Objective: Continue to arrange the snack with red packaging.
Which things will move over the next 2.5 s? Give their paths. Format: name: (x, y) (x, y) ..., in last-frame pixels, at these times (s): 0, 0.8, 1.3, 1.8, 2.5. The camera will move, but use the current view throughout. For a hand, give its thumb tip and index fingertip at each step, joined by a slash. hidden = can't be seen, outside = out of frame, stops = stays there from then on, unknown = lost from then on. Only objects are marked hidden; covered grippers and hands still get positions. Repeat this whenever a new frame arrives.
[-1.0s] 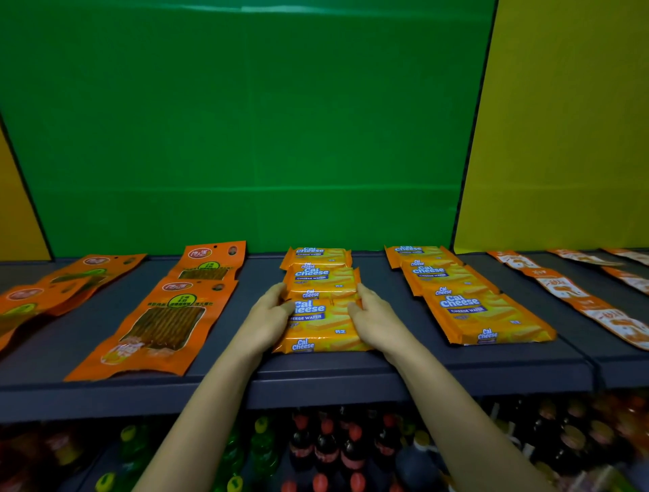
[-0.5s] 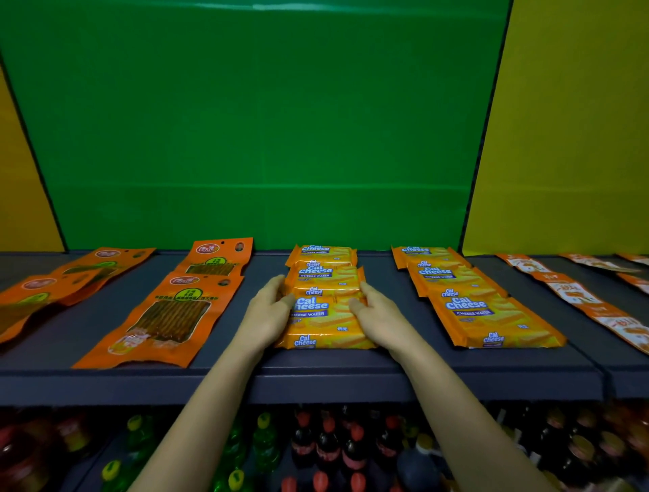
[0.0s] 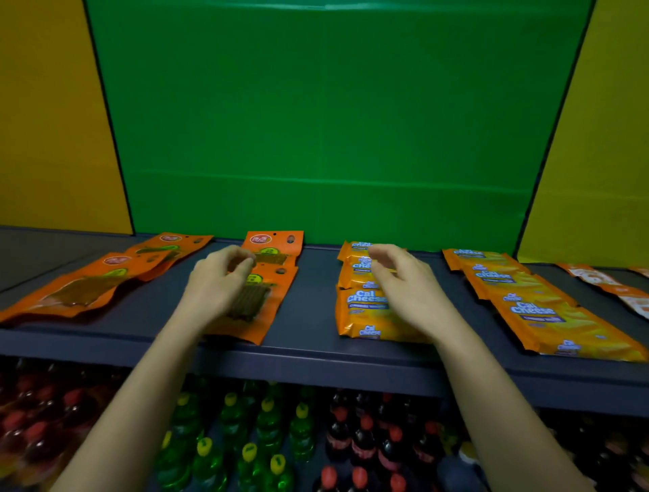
orange-red snack stick packet: (86, 287) (86, 287) (86, 287) (123, 293) (139, 295)
orange-red snack stick packet: (246, 299) (225, 298) (212, 295) stops
left hand: (249, 255)/(257, 257) (213, 289)/(210, 277) (130, 237)/(141, 233) (90, 259)/(92, 245) (103, 263)/(115, 255)
right hand: (371, 260)/(364, 247) (248, 297)/(272, 278) (187, 252)/(205, 232) (120, 259)/(145, 259) (143, 268)/(171, 251)

